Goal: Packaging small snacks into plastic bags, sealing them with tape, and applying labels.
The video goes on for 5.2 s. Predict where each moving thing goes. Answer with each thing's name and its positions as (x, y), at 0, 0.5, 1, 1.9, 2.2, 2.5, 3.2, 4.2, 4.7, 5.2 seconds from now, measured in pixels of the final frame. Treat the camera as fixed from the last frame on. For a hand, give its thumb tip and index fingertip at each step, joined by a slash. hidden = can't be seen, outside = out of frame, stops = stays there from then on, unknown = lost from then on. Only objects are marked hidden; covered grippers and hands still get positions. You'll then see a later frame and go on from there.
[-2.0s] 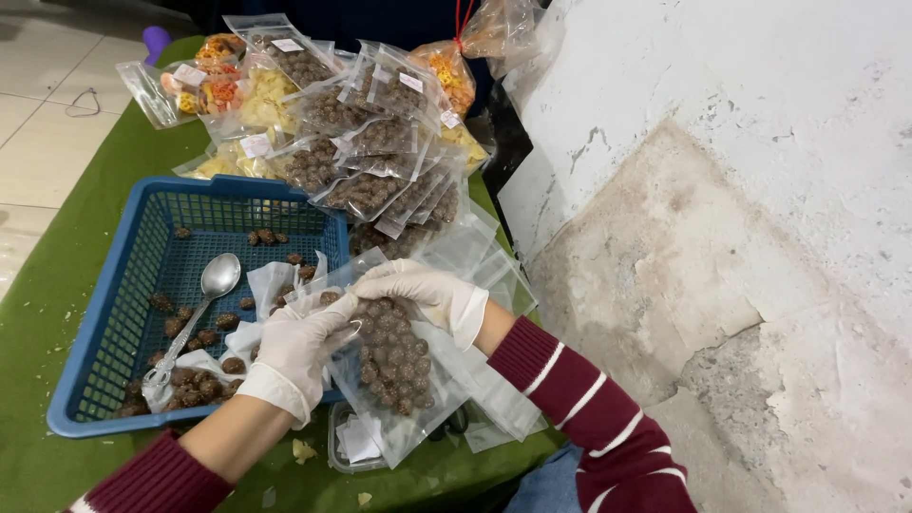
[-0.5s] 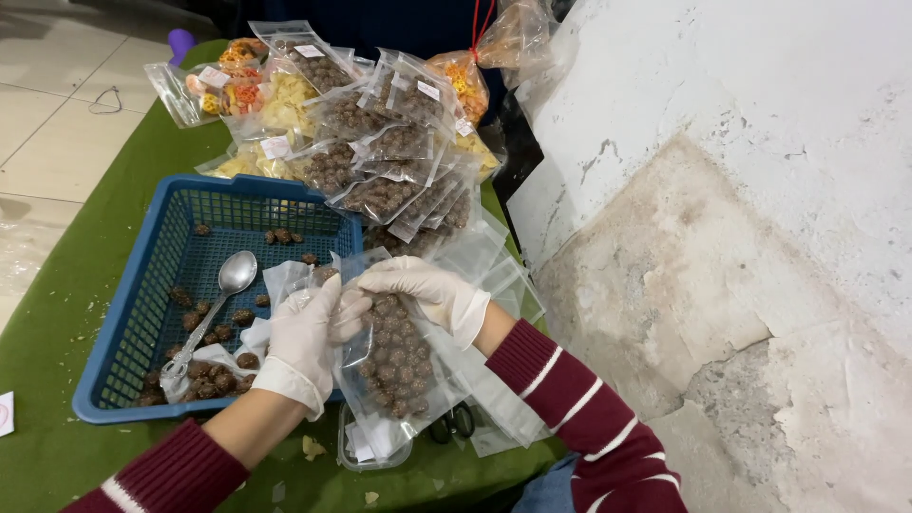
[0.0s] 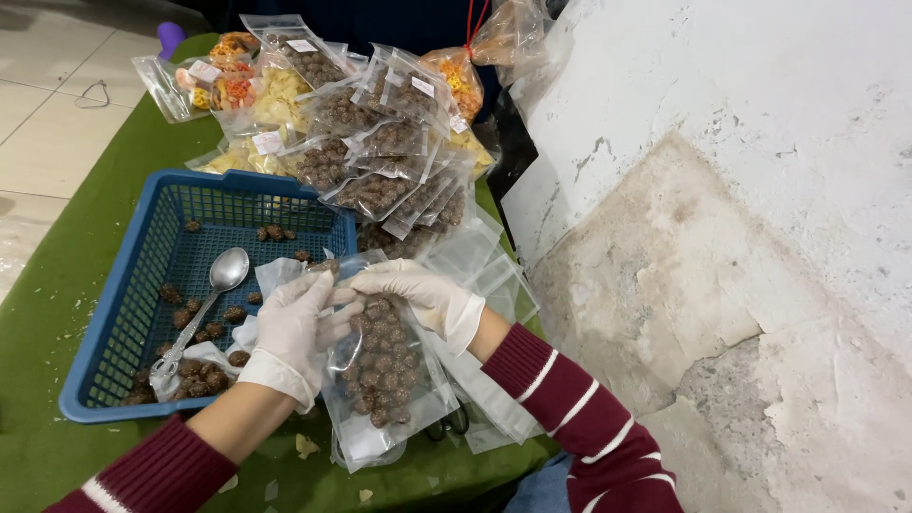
clear zip bag of brown snack balls: (382, 362) (378, 368) (374, 369) (408, 379) (403, 379) (404, 382) (404, 386) (397, 399) (391, 392) (393, 382)
left hand: (332, 268)/(322, 275) (340, 275)/(336, 274) (347, 274)/(345, 285) (383, 290)/(375, 306) (385, 294)/(386, 313) (382, 294)/(381, 315) (381, 305)/(380, 319) (391, 312)/(390, 327) (389, 311)/(383, 322) (372, 290)/(373, 308)
right hand: (354, 285)/(351, 282) (345, 293)/(343, 292) (346, 283)/(346, 284) (413, 299)/(409, 298) (413, 302)/(410, 303) (412, 304)/(414, 306) (409, 311)/(412, 315) (401, 317)/(405, 324) (402, 311)/(399, 315) (412, 298)/(402, 301)

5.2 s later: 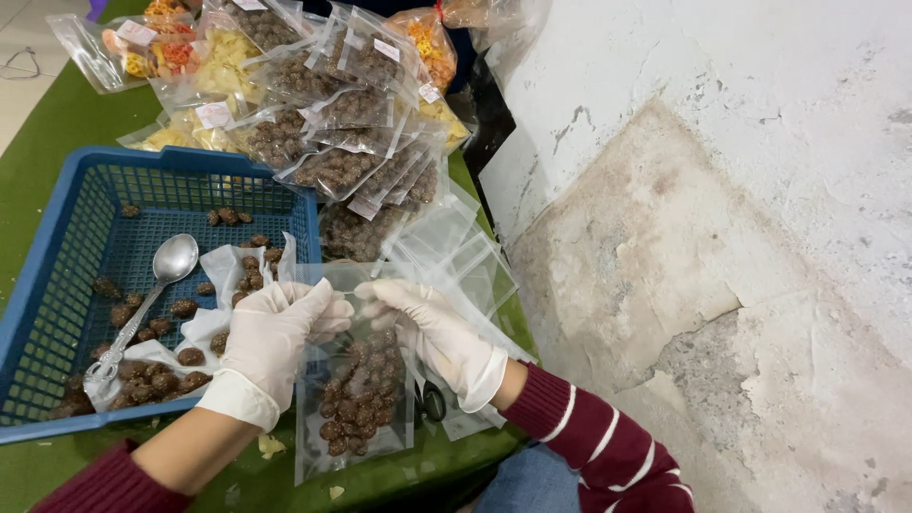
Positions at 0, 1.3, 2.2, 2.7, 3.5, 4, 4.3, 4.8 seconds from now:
clear zip bag of brown snack balls: (358, 378) (364, 375) (358, 342) (366, 226) (373, 231) (365, 246) (351, 254) (351, 266)
left hand: (331, 278)/(333, 299) (329, 287)/(329, 304) (319, 267)/(310, 277) (341, 255)/(340, 259) (363, 306)/(363, 302) (351, 290)/(335, 280) (372, 303)/(348, 280) (390, 308)/(367, 283)
right hand: (375, 286)/(366, 290) (387, 284)/(396, 291) (362, 321)/(345, 309) (391, 301)/(390, 263) (368, 313)/(375, 283) (379, 310)/(387, 301) (373, 312)/(375, 305) (382, 303)/(389, 304)

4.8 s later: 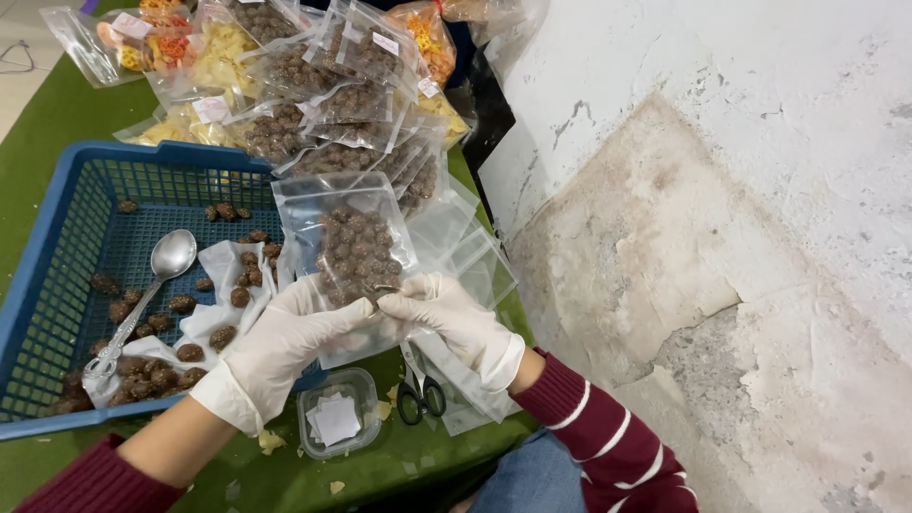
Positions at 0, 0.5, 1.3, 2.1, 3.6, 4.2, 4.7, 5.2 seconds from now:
clear zip bag of brown snack balls: (352, 262) (348, 259) (360, 297) (433, 285) (411, 339) stops
small white label with red print: hidden hidden hidden hidden hidden hidden (336, 403) (379, 362)
left hand: (392, 305)/(368, 279) (375, 318)/(344, 292) (376, 311)/(356, 292) (333, 272)/(311, 238) (332, 283)/(328, 245) stops
right hand: (383, 299)/(390, 301) (385, 286)/(391, 296) (373, 293)/(379, 283) (438, 280)/(436, 265) (366, 374)/(360, 345) (352, 386)/(349, 403) (334, 405)/(343, 404) (423, 319)/(409, 330)

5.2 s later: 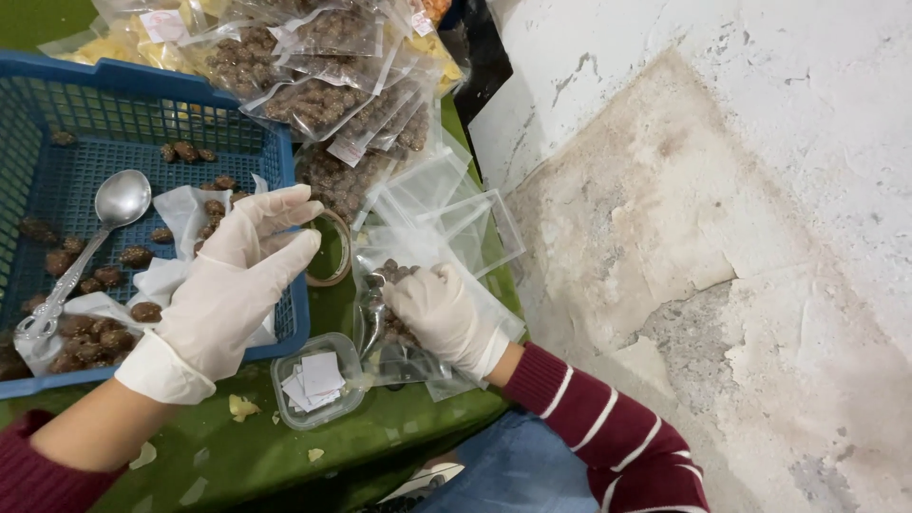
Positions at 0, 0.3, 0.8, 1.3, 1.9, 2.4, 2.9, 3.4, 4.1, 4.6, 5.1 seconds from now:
small white label with red print: (365, 328) (389, 306) (399, 305) (400, 291) (386, 298) (396, 311) (401, 301) (397, 304) (402, 302) (395, 300) (395, 300)
roll of clear tape: (322, 248) (322, 248) (322, 248) (322, 248) (322, 248) (322, 248) (322, 248) (322, 248) (322, 248) (322, 248) (330, 215)
left hand: (310, 238)/(308, 197) (318, 243)/(316, 205) (317, 239)/(317, 199) (330, 253)/(331, 212) (372, 294)/(361, 310) (372, 335)/(368, 308) (368, 333)/(373, 298) (388, 359)/(399, 301) (400, 351)/(396, 295) (326, 238)/(308, 162) (283, 231)/(262, 168)
right hand: (412, 283)/(397, 295) (389, 319)/(385, 302) (414, 284)/(406, 258) (390, 286)/(398, 288) (401, 287)/(402, 289) (409, 290)/(413, 299) (414, 282)/(417, 298) (403, 288)/(408, 291) (410, 253)/(419, 225) (325, 228)/(319, 201) (337, 203)/(336, 187)

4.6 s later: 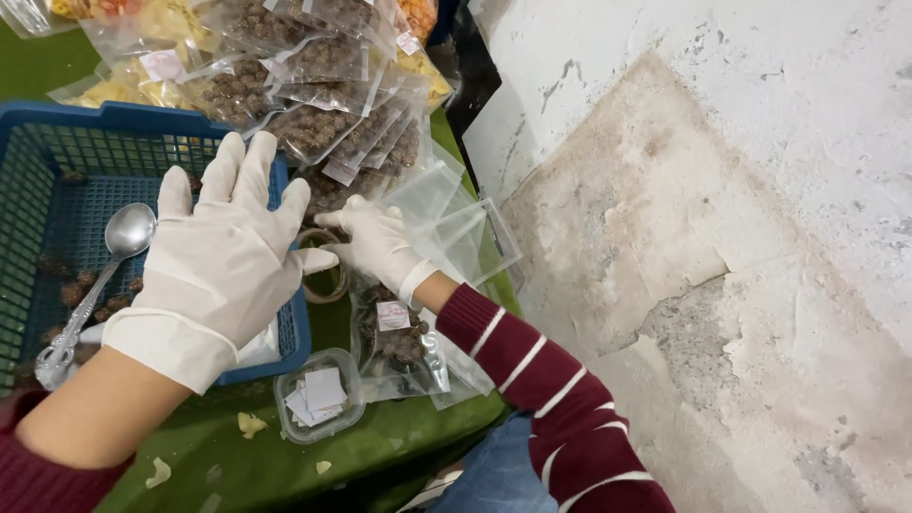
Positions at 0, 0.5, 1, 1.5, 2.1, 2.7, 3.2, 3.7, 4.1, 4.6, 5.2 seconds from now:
roll of clear tape: (321, 265) (322, 235) (323, 219) (379, 183) (432, 250) (438, 250) (442, 248) (435, 251) (432, 254) (427, 257) (427, 269)
left hand: (320, 257)/(299, 187) (280, 253)/(258, 194) (303, 286)/(264, 217) (314, 272)/(282, 218) (372, 227)/(389, 248) (391, 266)/(380, 271) (317, 246)/(383, 264) (350, 212)/(398, 265) (391, 258)/(393, 252) (394, 259)/(395, 262) (389, 264)/(372, 278)
right hand: (322, 247)/(315, 221) (331, 222)/(330, 207) (320, 216)/(323, 191) (377, 169)/(381, 148) (450, 238)/(448, 226) (448, 243)/(449, 230) (471, 238)/(462, 226) (467, 242)/(457, 228) (462, 246)/(453, 230) (454, 248)/(449, 233) (432, 268)/(431, 250)

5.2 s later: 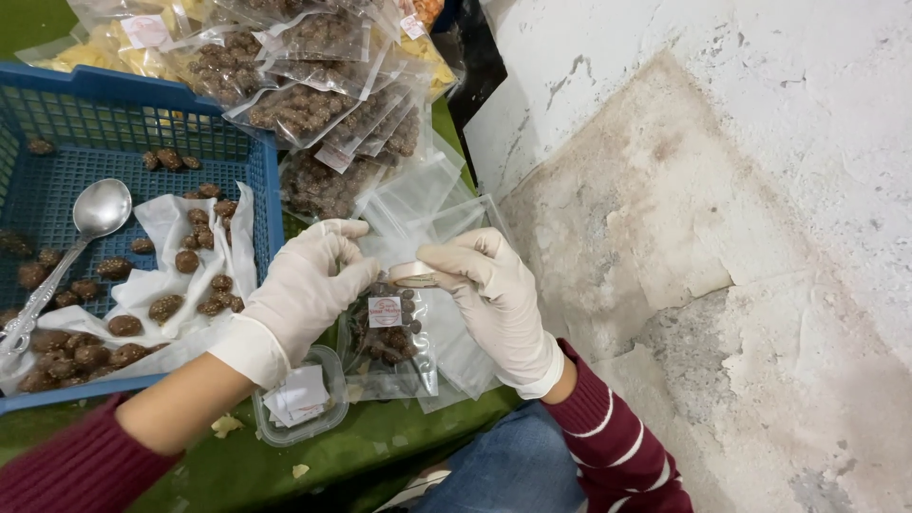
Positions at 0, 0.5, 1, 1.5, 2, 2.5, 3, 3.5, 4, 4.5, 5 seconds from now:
roll of clear tape: (422, 274) (438, 296) (443, 299) (453, 297) (451, 300) (459, 291) (453, 293) (456, 294) (453, 289) (440, 300) (441, 296)
left hand: (381, 263)/(361, 277) (365, 288)/(364, 280) (344, 306)/(354, 287) (352, 303)/(365, 283) (353, 303)/(360, 286) (357, 291)/(367, 270) (345, 289)/(353, 264) (368, 350)/(365, 290) (383, 348)/(369, 294) (386, 357)/(388, 302) (397, 333)/(394, 294)
right hand: (427, 272)/(427, 252) (406, 290)/(428, 303) (430, 292)/(430, 309) (426, 295)/(424, 309) (413, 297)/(415, 307) (418, 292)/(420, 297) (395, 306)/(410, 305) (397, 299)/(411, 304) (422, 302)/(412, 298) (443, 326)/(422, 286) (439, 313)/(427, 292)

